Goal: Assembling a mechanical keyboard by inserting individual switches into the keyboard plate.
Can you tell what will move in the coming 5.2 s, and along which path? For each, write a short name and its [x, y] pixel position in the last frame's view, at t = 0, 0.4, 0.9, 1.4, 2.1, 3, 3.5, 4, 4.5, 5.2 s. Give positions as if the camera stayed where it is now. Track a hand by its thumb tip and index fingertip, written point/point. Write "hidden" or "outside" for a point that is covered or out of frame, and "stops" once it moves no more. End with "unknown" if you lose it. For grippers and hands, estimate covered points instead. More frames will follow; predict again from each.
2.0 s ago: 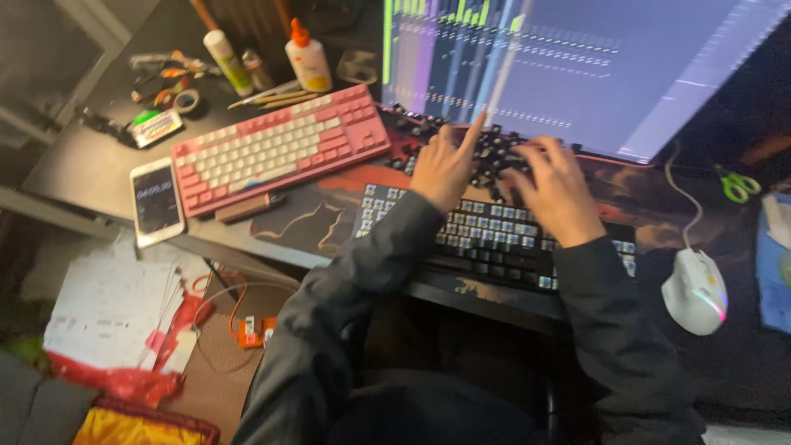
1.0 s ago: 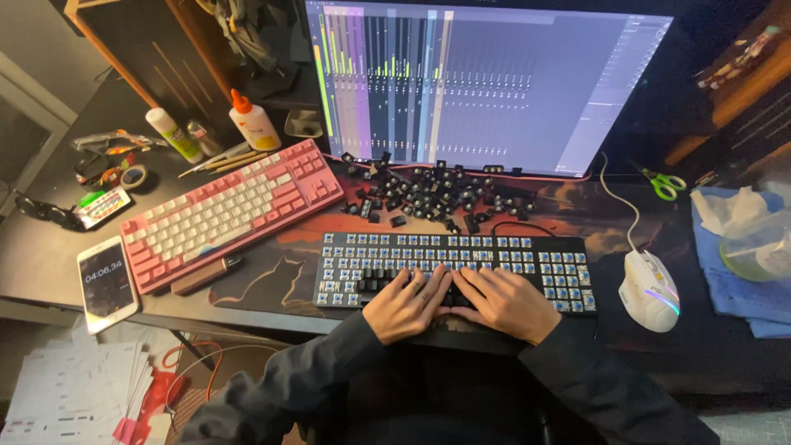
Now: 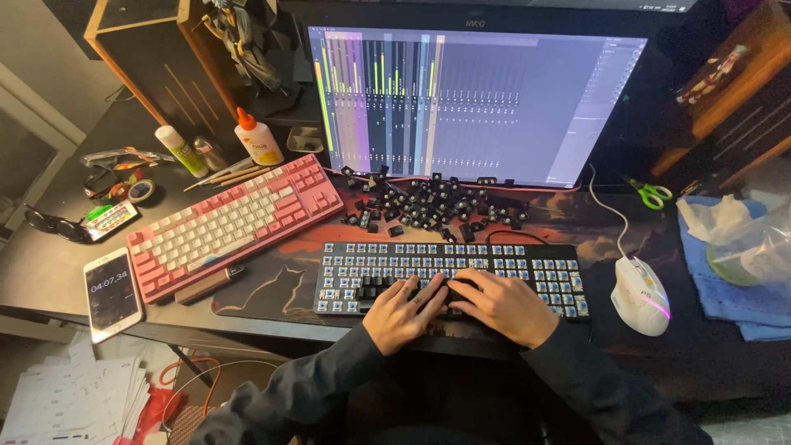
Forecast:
black spacebar keycap: [404, 309] [404, 309] [404, 309] [404, 309] [404, 309] [389, 307] [385, 308] [398, 195] [379, 183] [379, 183]
left hand: [442, 302]/[446, 289] [432, 309]/[447, 301] [435, 278]/[435, 261] [410, 236]/[420, 211] [379, 310]/[384, 293] [363, 309]/[373, 289] [358, 299]/[367, 291] [344, 314]/[338, 290] [355, 309]/[347, 283] [357, 316]/[353, 279]
right hand: [453, 303]/[452, 287] [461, 258]/[452, 234] [436, 302]/[439, 293] [423, 312]/[429, 302] [406, 312]/[411, 302] [402, 318]/[406, 301] [401, 313]/[406, 305] [395, 282]/[391, 259] [358, 303]/[362, 276] [354, 296]/[362, 282]

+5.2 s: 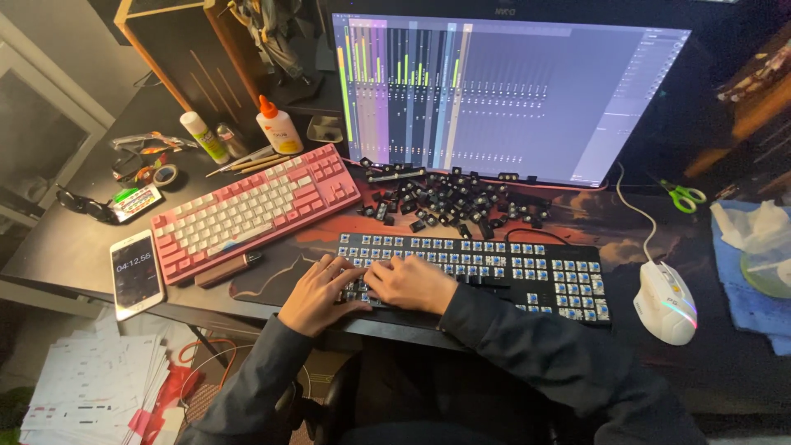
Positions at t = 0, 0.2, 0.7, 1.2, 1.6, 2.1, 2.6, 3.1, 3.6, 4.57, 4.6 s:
small black keycap: hidden hidden hidden [405, 278] [410, 284] [411, 280] [420, 271] [420, 271] [423, 272] stops
left hand: [369, 307]/[367, 270] [370, 307]/[367, 271] [382, 307]/[375, 267] [407, 296]/[408, 269] [409, 294]/[409, 268] [409, 295]/[403, 273] [402, 287]/[412, 267] [383, 226]/[392, 226] [430, 268]/[432, 245] [428, 299]/[433, 279] [429, 299]/[433, 279]
right hand: [367, 288]/[376, 274] [372, 286]/[374, 273] [401, 238]/[395, 233] [524, 232]/[518, 223] [660, 282]/[674, 264] [650, 296]/[663, 263] [655, 298]/[661, 270] stops

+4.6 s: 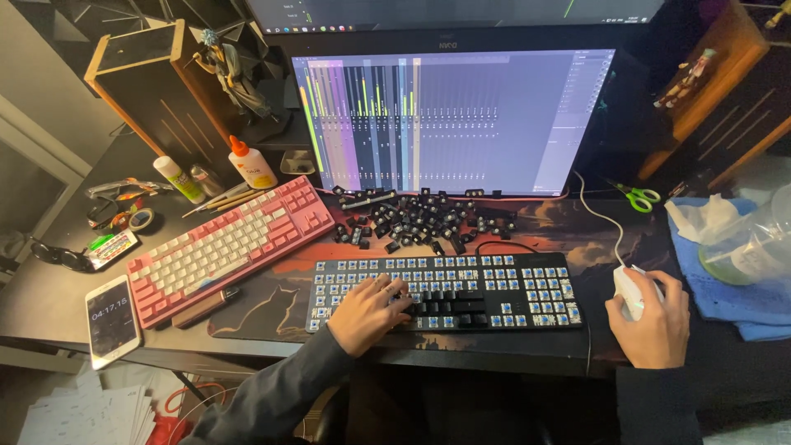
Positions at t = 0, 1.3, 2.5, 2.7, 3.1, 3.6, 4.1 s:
white wired mouse: [637, 300] [627, 299] [627, 298] [626, 297] [620, 294] stops
left hand: [407, 318]/[409, 298] [406, 314]/[409, 297] [400, 321]/[401, 294] [322, 296]/[320, 275] [226, 300]/[218, 278] [213, 299]/[207, 281] [212, 301]/[207, 280]
right hand: [626, 299]/[624, 273] [616, 302]/[614, 274] [616, 302]/[613, 274] [616, 301]/[613, 273] [611, 299]/[608, 272] stops

